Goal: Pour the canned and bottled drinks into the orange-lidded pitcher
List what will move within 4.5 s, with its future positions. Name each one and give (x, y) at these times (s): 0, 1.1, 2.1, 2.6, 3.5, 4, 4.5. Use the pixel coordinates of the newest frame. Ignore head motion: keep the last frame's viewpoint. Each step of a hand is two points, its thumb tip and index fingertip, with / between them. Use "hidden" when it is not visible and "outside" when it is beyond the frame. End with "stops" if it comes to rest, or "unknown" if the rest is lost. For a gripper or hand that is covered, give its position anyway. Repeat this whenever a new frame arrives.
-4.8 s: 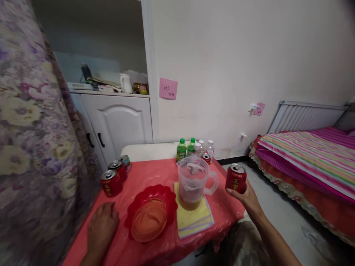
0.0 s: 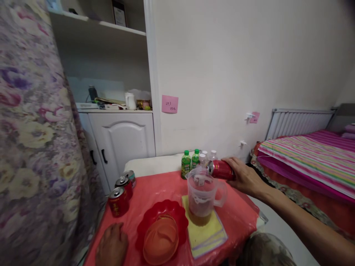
red drink can: (221, 170) (219, 168) (218, 165) (218, 166) (218, 165) stops
right hand: (228, 178)/(221, 161) (230, 173)/(219, 160) (230, 170)/(218, 157) (229, 170)/(218, 157) (227, 167)/(218, 156) (227, 163)/(217, 153) (225, 166)/(216, 156)

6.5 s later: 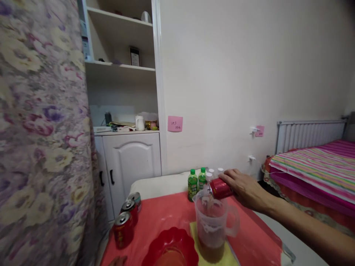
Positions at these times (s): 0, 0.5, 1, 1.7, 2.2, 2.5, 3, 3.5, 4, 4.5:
red drink can: (221, 188) (224, 187) (221, 186) (218, 183) (215, 189) (215, 192) (219, 192) (219, 188) (222, 192) (254, 230)
right hand: (234, 187)/(219, 178) (236, 185)/(220, 178) (232, 182)/(217, 176) (226, 178)/(214, 175) (220, 184)/(209, 181) (219, 185)/(209, 182) (224, 184)/(213, 180) (229, 183)/(216, 179) (233, 185)/(218, 180) (255, 257)/(242, 216)

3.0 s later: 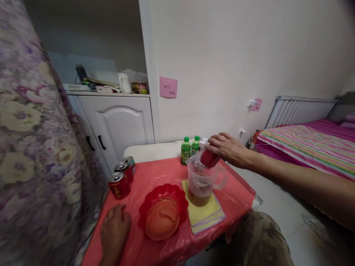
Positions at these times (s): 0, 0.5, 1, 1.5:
red drink can: (210, 157) (210, 154) (212, 157) (237, 186)
left hand: (124, 212)/(125, 206) (124, 211)/(125, 206) (123, 213)/(125, 208) (116, 222)/(118, 212)
right hand: (215, 149)/(205, 146) (220, 149)/(207, 145) (224, 151)/(209, 146) (235, 204)/(228, 176)

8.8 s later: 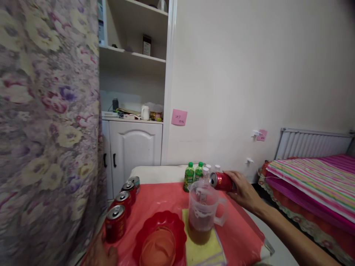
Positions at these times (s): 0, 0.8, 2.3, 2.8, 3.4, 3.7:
right hand: (230, 190)/(223, 173) (227, 188)/(216, 174) (226, 181)/(218, 170) stops

